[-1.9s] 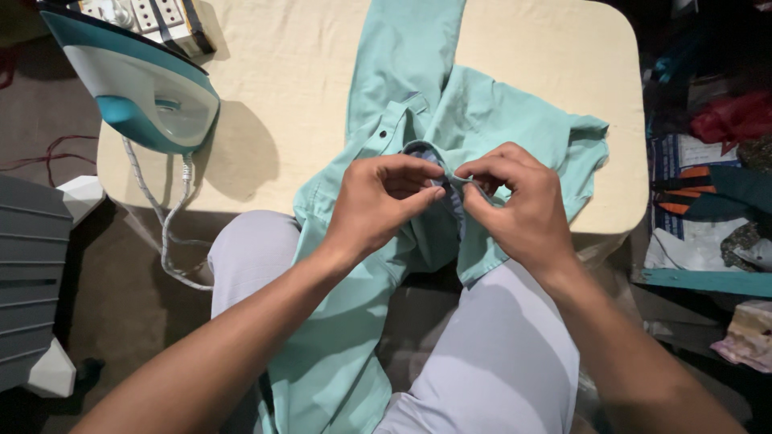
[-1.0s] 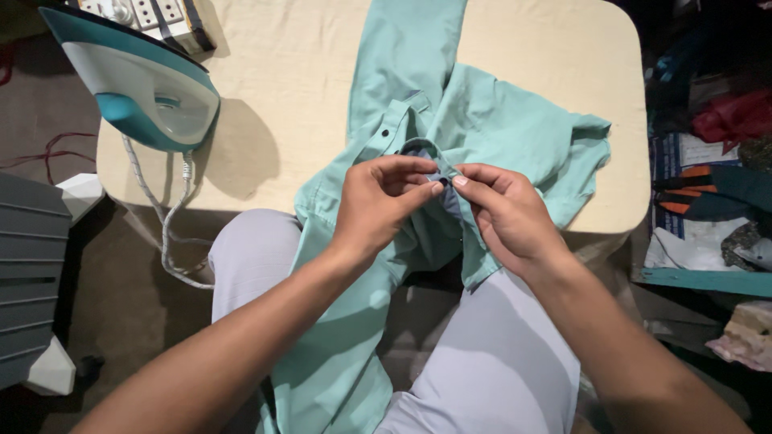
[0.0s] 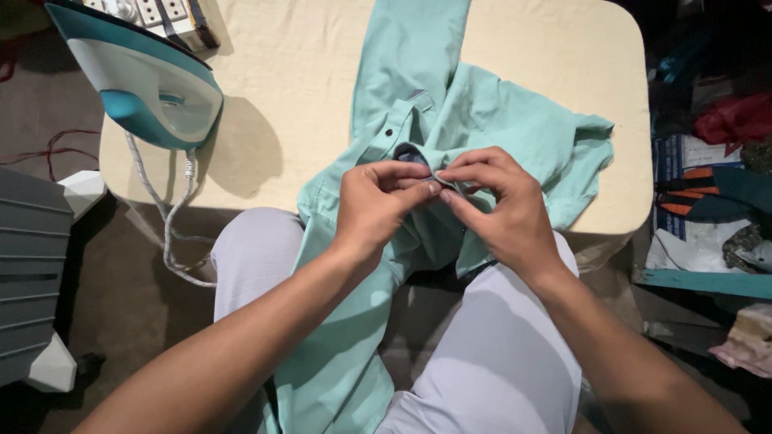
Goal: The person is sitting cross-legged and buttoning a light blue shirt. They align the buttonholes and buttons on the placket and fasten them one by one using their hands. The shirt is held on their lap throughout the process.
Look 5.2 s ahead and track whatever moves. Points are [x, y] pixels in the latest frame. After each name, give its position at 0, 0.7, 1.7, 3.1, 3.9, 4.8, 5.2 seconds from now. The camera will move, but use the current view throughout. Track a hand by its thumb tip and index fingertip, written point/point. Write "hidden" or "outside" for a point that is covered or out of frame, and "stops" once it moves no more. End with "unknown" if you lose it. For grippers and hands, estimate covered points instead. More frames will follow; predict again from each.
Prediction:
light blue-green button-up shirt: [431, 224] [434, 222] [437, 227] [428, 214] [432, 213] [435, 210] [441, 204]
left hand: [431, 186]/[428, 173] [428, 181]/[407, 159] [441, 196]/[436, 183] [418, 159]/[425, 144] [424, 157]/[419, 152] [424, 181]/[434, 126] [413, 172]/[421, 145]
right hand: [447, 197]/[442, 175] [452, 192]/[453, 177] [458, 197]/[453, 181] [463, 187]/[475, 158] [505, 148]/[512, 134] [459, 196]/[463, 173] [536, 143]/[524, 149]

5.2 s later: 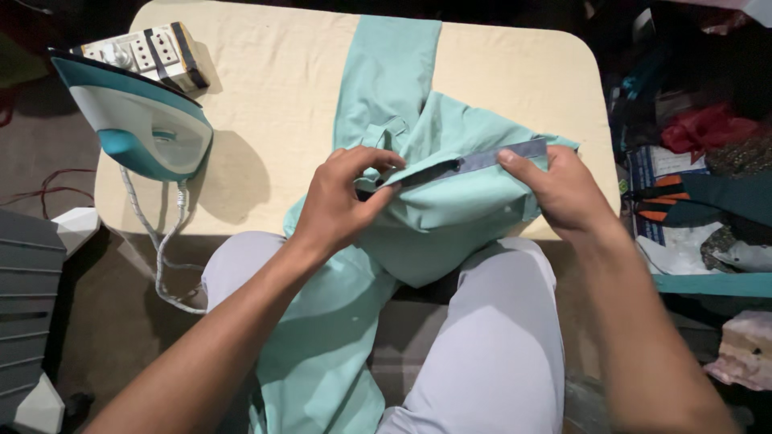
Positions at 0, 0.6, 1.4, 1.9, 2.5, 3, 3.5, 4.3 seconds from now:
light blue-green button-up shirt: [422, 217] [414, 225] [409, 245] [413, 247] [387, 237] [411, 237] [416, 227] [412, 218]
left hand: [395, 187]/[401, 162] [399, 180]/[403, 185] [410, 199]/[409, 189] [412, 195]/[411, 192] [385, 169]/[384, 170] [422, 205]/[410, 152] [395, 218]/[408, 152] [405, 176]/[408, 176]
right hand: [505, 157]/[496, 164] [425, 203]/[436, 182] [423, 198]/[418, 196] [423, 196]/[424, 192] [403, 248]/[403, 240] [432, 205]/[435, 190] [454, 204]/[457, 185] [455, 180]/[459, 180]

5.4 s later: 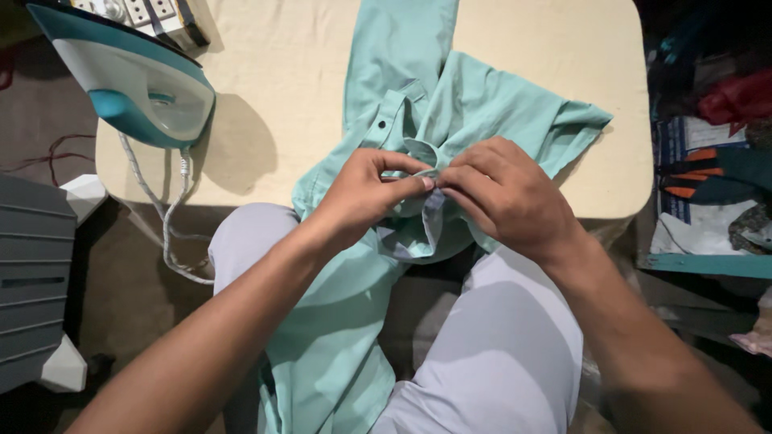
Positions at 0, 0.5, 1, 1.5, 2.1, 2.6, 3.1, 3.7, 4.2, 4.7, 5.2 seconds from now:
light blue-green button-up shirt: [422, 213] [420, 222] [418, 221] [427, 228] [423, 227] [428, 222] [431, 216] [435, 216] [443, 223] [438, 197] [432, 197]
left hand: [427, 185]/[433, 180] [438, 185]/[442, 187] [432, 185]/[439, 190] [433, 210]/[438, 196] [432, 193]/[437, 182] [430, 198]/[429, 196] [438, 174]/[441, 161] [435, 177]/[436, 167] [452, 189]/[454, 158] [464, 220]/[456, 170] [390, 187]/[383, 159]
right hand: [447, 195]/[444, 179] [445, 198]/[446, 183] [444, 195]/[444, 181] [441, 206]/[450, 176] [441, 194]/[454, 192] [447, 200]/[452, 183] [454, 173]/[463, 168] [454, 179]/[460, 171] [472, 169]/[479, 157] [503, 142]/[503, 137] [677, 66]/[673, 68]

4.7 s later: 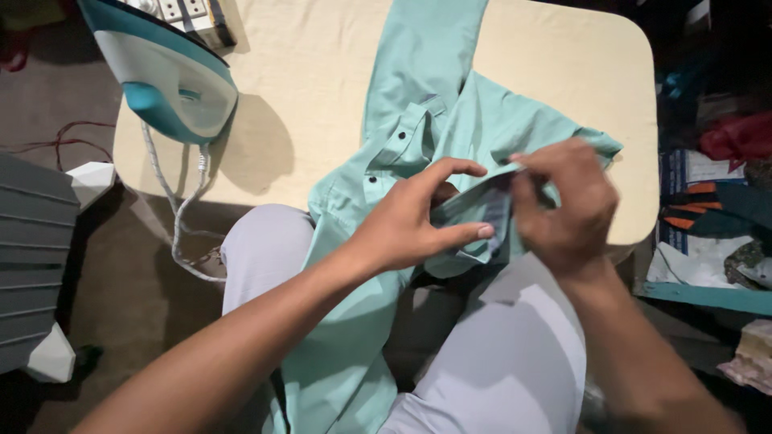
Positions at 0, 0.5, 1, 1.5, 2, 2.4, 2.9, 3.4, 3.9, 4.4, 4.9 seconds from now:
light blue-green button-up shirt: [452, 213] [444, 212] [463, 202] [477, 208] [451, 229] [456, 223] [458, 224] [454, 221] [454, 224] [447, 225] [449, 238]
left hand: [475, 237]/[470, 188] [405, 200]/[399, 172] [395, 219]/[395, 191] [373, 162]/[374, 138] [393, 174]/[410, 157] [390, 156]/[395, 137] [413, 197]/[403, 169] [404, 175]/[399, 163] [399, 168]/[402, 153] [419, 194]/[407, 179] [430, 220]/[433, 195]
right hand: [521, 164]/[522, 160] [688, 104]/[684, 106] outside outside [484, 213]/[487, 159] [482, 192]/[478, 183] [498, 163]/[486, 165] [496, 162]/[485, 166] [483, 179]/[479, 168] [472, 171]/[467, 175] [446, 196]/[451, 204]

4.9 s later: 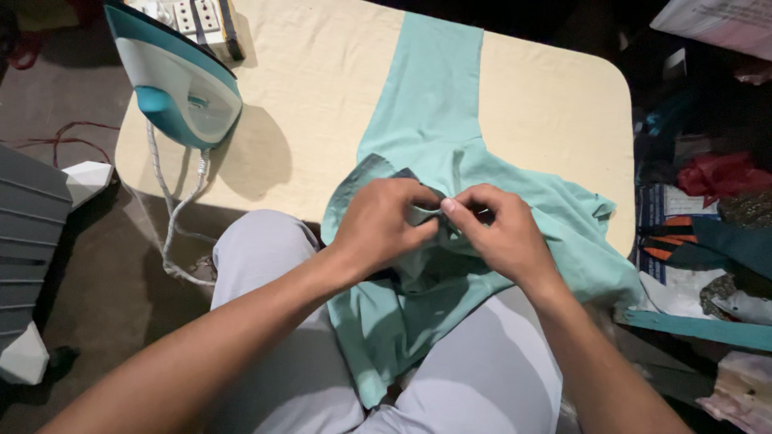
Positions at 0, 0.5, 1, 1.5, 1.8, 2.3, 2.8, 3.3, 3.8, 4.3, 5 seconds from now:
left hand: [432, 226]/[436, 204] [447, 226]/[435, 209] [436, 196]/[438, 200] [433, 163]/[416, 192] [441, 222]/[438, 222] [439, 227]/[427, 214] [440, 207]/[440, 210] [435, 202]/[445, 208] [449, 210]/[455, 219] [438, 218]/[443, 203] [432, 221]/[436, 214]
right hand: [448, 206]/[452, 213] [468, 197]/[466, 214] [456, 201]/[457, 212] [526, 161]/[512, 175] [500, 168]/[491, 179] [447, 213]/[449, 231] [458, 201]/[461, 218] [451, 202]/[458, 219] [459, 201]/[469, 209] [507, 195]/[483, 178] [457, 214]/[463, 186]

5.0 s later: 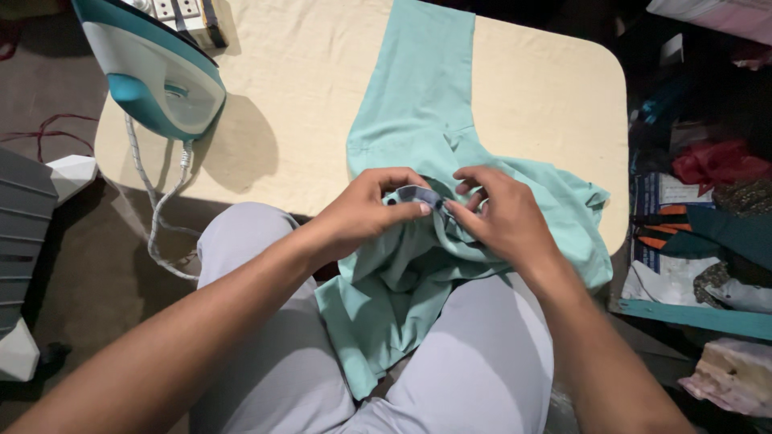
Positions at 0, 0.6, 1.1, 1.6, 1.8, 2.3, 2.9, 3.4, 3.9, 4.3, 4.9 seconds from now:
left hand: [425, 213]/[429, 207] [431, 215]/[426, 205] [427, 205]/[431, 204] [431, 213]/[430, 197] [429, 210]/[425, 186] [425, 203]/[408, 182] [424, 205]/[398, 187] [426, 208]/[431, 186] [436, 200]/[428, 191] [424, 204]/[435, 183] [437, 211]/[444, 197]
right hand: [451, 206]/[457, 178] [471, 175]/[463, 177] [464, 192]/[455, 173] [453, 189]/[452, 181] [451, 199]/[446, 184] [445, 204]/[445, 191] [436, 212]/[441, 196] [439, 213]/[438, 199] [452, 196]/[453, 186] [453, 201]/[454, 199] [461, 210]/[463, 204]

